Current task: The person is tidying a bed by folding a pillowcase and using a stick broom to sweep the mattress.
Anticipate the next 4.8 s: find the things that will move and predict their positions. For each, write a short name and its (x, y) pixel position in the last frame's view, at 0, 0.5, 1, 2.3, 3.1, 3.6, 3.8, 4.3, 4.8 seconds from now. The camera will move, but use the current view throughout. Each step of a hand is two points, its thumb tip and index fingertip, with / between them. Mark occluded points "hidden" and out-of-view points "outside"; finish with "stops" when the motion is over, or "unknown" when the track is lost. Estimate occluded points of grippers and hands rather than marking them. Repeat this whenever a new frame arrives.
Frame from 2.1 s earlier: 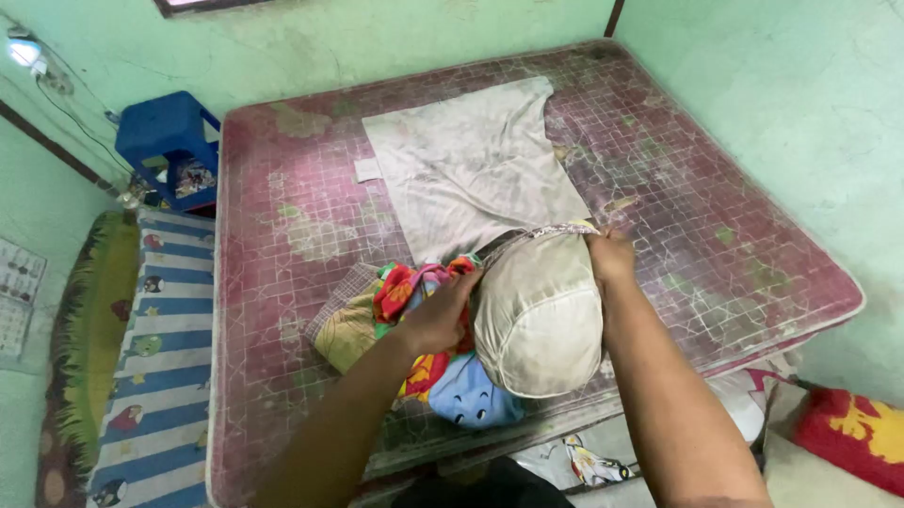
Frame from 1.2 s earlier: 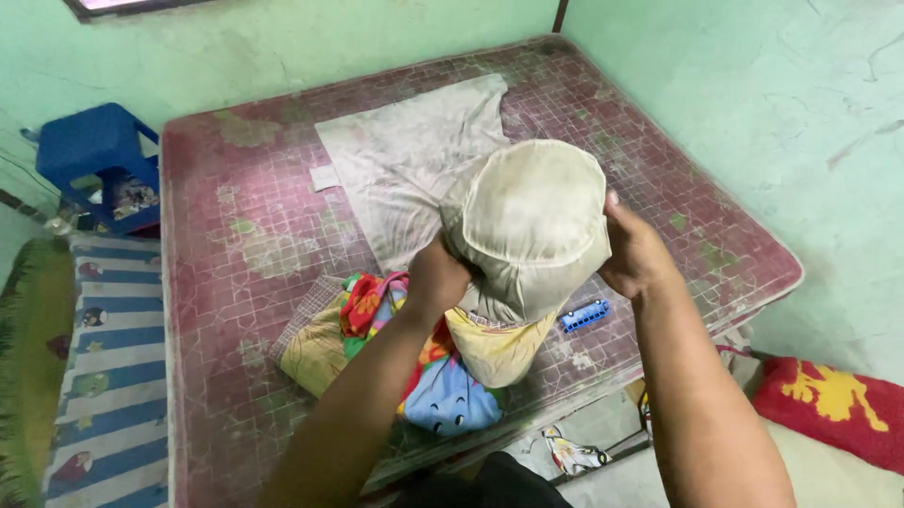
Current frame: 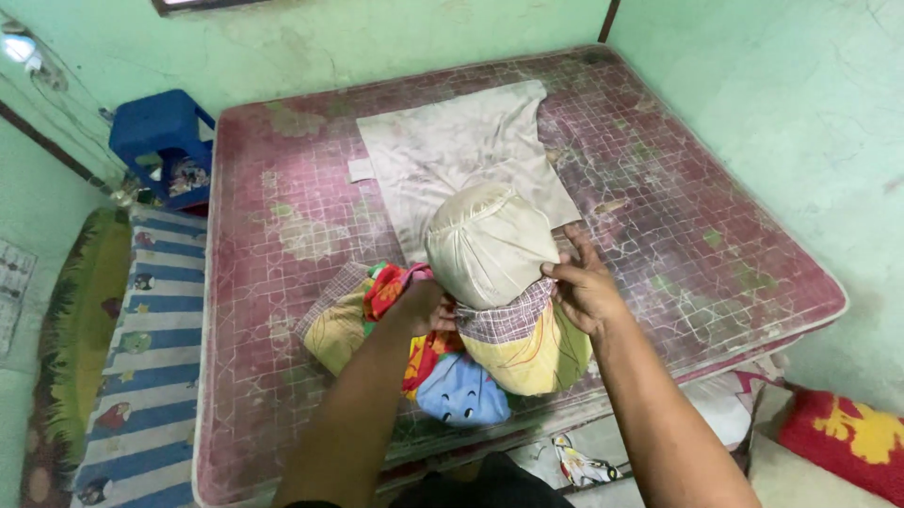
beige bolster pillow: (489, 247) (539, 265) (606, 140) (552, 293) hidden hidden hidden hidden hidden
yellow drawstring bolster cover: (523, 343) (546, 367) (536, 264) (552, 322) (527, 351) (502, 316) (498, 315) (624, 251) (760, 400)
left hand: (453, 279)/(465, 289) (486, 284)/(494, 285) (499, 112)/(509, 110) (498, 196)/(502, 199) (563, 246)/(572, 266) (464, 172)/(476, 192) (504, 186)/(516, 202) (541, 309)/(545, 264) (706, 350)/(714, 332)
right hand: (550, 271)/(564, 228) (599, 273)/(585, 274) (720, 108)/(697, 113) (606, 186)/(601, 193) outside/(774, 1) (531, 312)/(550, 233) (486, 298)/(495, 254) (676, 263)/(690, 246) (757, 418)/(840, 426)

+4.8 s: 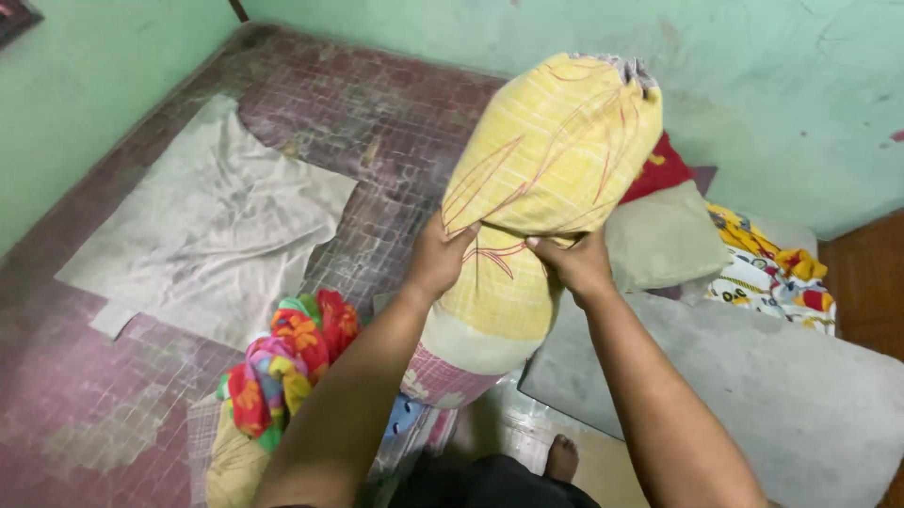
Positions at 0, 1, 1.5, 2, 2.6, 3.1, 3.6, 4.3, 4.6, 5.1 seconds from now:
yellow drawstring bolster cover: (525, 226) (713, 235) (652, 358) stops
colorful floral blanket: (294, 367) (294, 367) (294, 367) (294, 367) (294, 367) (294, 367) (195, 370) (163, 358) (130, 308) (402, 179)
left hand: (472, 223)/(467, 205) (646, 200)/(632, 172) (547, 197)/(525, 171) (407, 236)/(379, 212) (262, 365)/(229, 356) (246, 414)/(224, 413) (287, 409)/(253, 408) (268, 407)/(218, 398) (263, 357)/(253, 344) (369, 214)/(358, 191)
right hand: (533, 240)/(574, 200) (734, 223)/(770, 213) (631, 188)/(652, 158) (511, 186)/(513, 157) (359, 267)/(355, 240) (302, 317)/(299, 293) (292, 393)/(288, 351) (282, 356)/(269, 352) (287, 315)/(266, 302) (420, 238)/(413, 211)

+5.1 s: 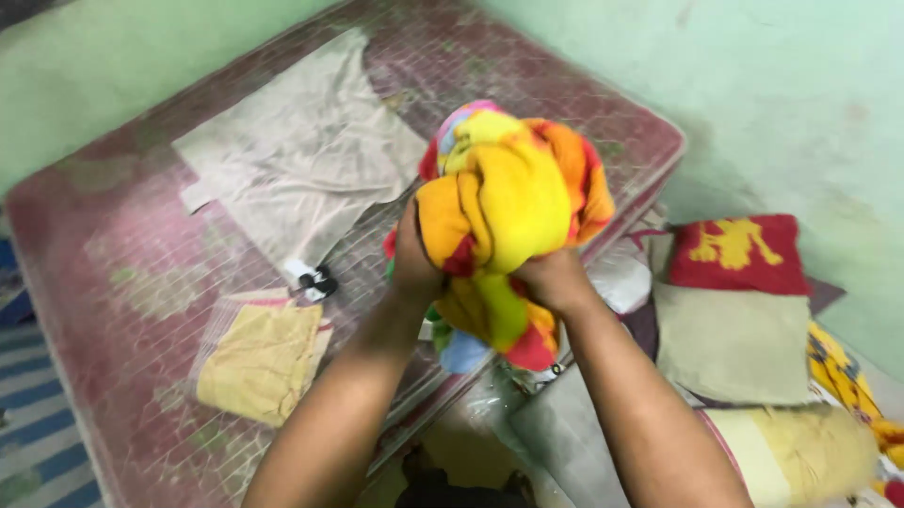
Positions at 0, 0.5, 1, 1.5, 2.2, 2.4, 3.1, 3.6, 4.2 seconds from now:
colorful floral blanket: (506, 226) (835, 271) (889, 389) (683, 343) stops
white toy truck with black wheels: (311, 281) (311, 281) (311, 281) (311, 281) (311, 281) (311, 281) (311, 281) (324, 278) (354, 289)
left hand: (452, 216)/(449, 185) (782, 280)/(759, 204) (865, 364)/(892, 300) (634, 282)/(627, 236) (379, 350)/(352, 323) (340, 366)/(319, 346) (309, 362)/(291, 341) (316, 371)/(317, 346) (372, 303)/(342, 295)
right hand: (499, 258)/(502, 225) (880, 272)/outside outside (760, 292)/(788, 263) (512, 286)/(510, 256) (449, 300)/(448, 271) (354, 302)/(353, 283) (331, 298)/(335, 282) (367, 307)/(367, 296)

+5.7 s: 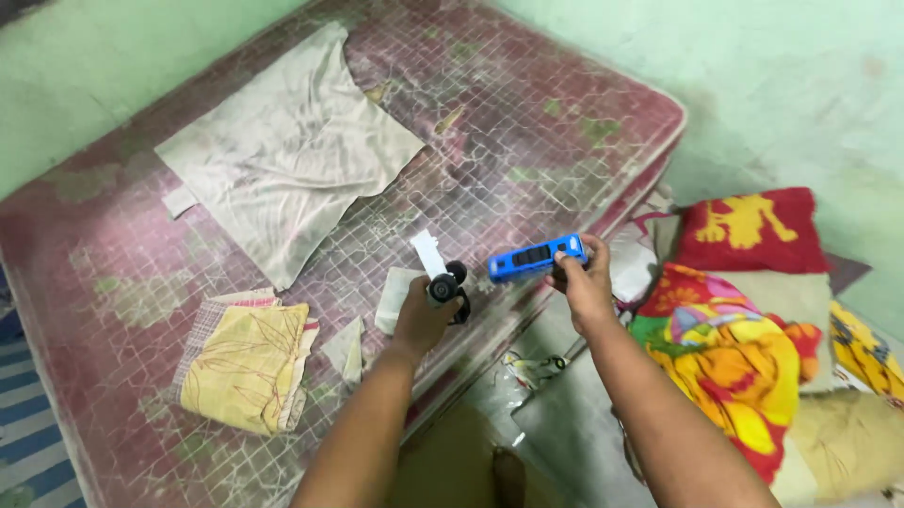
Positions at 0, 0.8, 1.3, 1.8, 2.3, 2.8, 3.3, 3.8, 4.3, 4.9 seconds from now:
white toy truck with black wheels: (442, 275) (820, 457) outside outside hidden hidden hidden hidden hidden hidden
blue toy bus: (537, 257) outside outside outside hidden hidden hidden hidden hidden hidden
left hand: (460, 301)/(433, 281) (821, 471)/(761, 431) outside outside unknown
right hand: (560, 256)/(580, 239) outside outside outside unknown

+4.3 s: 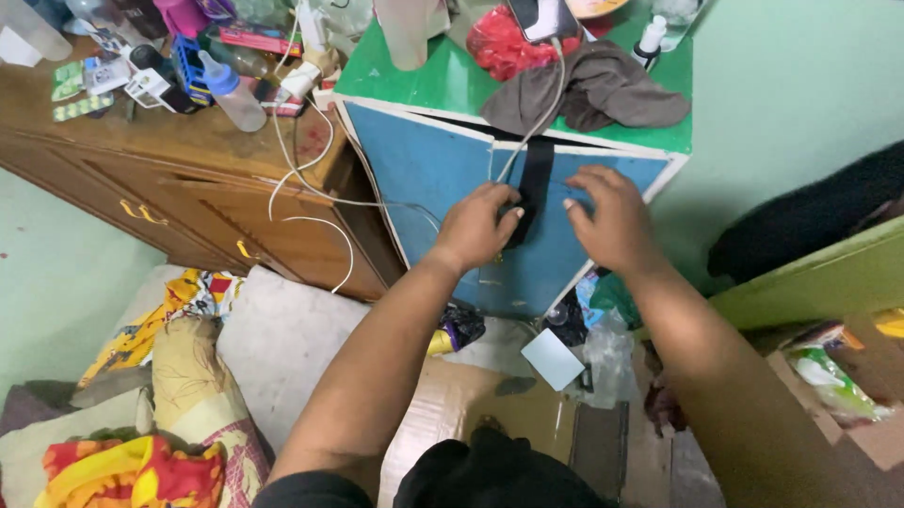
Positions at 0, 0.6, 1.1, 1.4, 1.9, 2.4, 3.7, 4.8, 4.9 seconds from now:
left hand: (518, 211)/(515, 199) (610, 240)/(603, 222) (679, 258)/(661, 232) (665, 255)/(646, 232) (651, 243)/(645, 229) (574, 273)/(560, 263) outside outside outside
right hand: (569, 203)/(572, 181) (701, 222)/(701, 200) (772, 234)/(773, 217) (755, 234)/(752, 215) (660, 209)/(661, 192) (562, 182)/(567, 144) outside outside outside

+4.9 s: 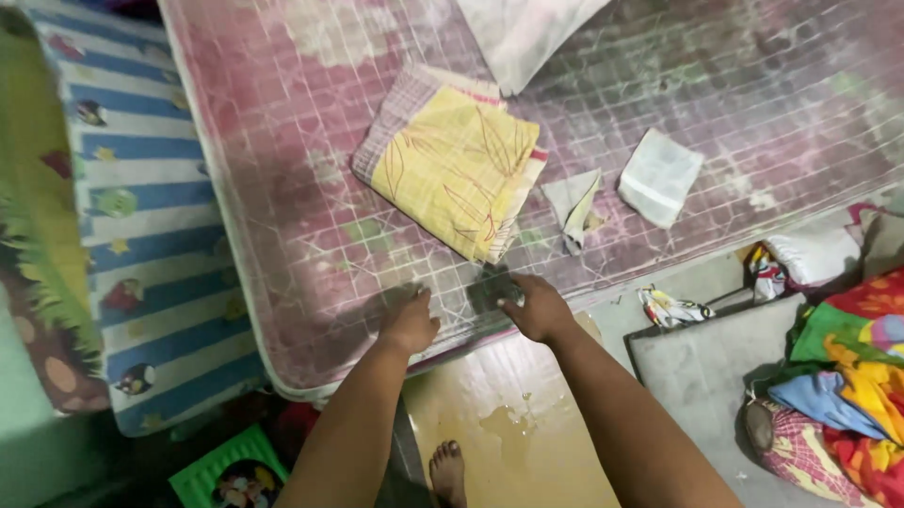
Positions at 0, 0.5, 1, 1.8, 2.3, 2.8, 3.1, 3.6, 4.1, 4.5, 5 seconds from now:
folded yellow pillowcase: (452, 164) (452, 164) (452, 164) (457, 166) (463, 219) (590, 248) (703, 324) outside outside outside outside
small white rectangular cloth: (660, 178) (660, 178) (660, 178) (631, 193) (722, 247) (827, 368) outside outside outside outside outside
left hand: (436, 321)/(427, 290) (449, 305)/(439, 262) (446, 310)/(441, 268) (453, 204)/(446, 208) (475, 197)/(456, 186) (621, 231)/(605, 188) (788, 329)/(778, 279) outside outside outside outside
right hand: (503, 304)/(514, 277) (539, 236)/(549, 220) (604, 224)/(618, 195) (649, 212)/(644, 220) (761, 230)/(740, 232) outside/(870, 344) outside outside outside outside outside

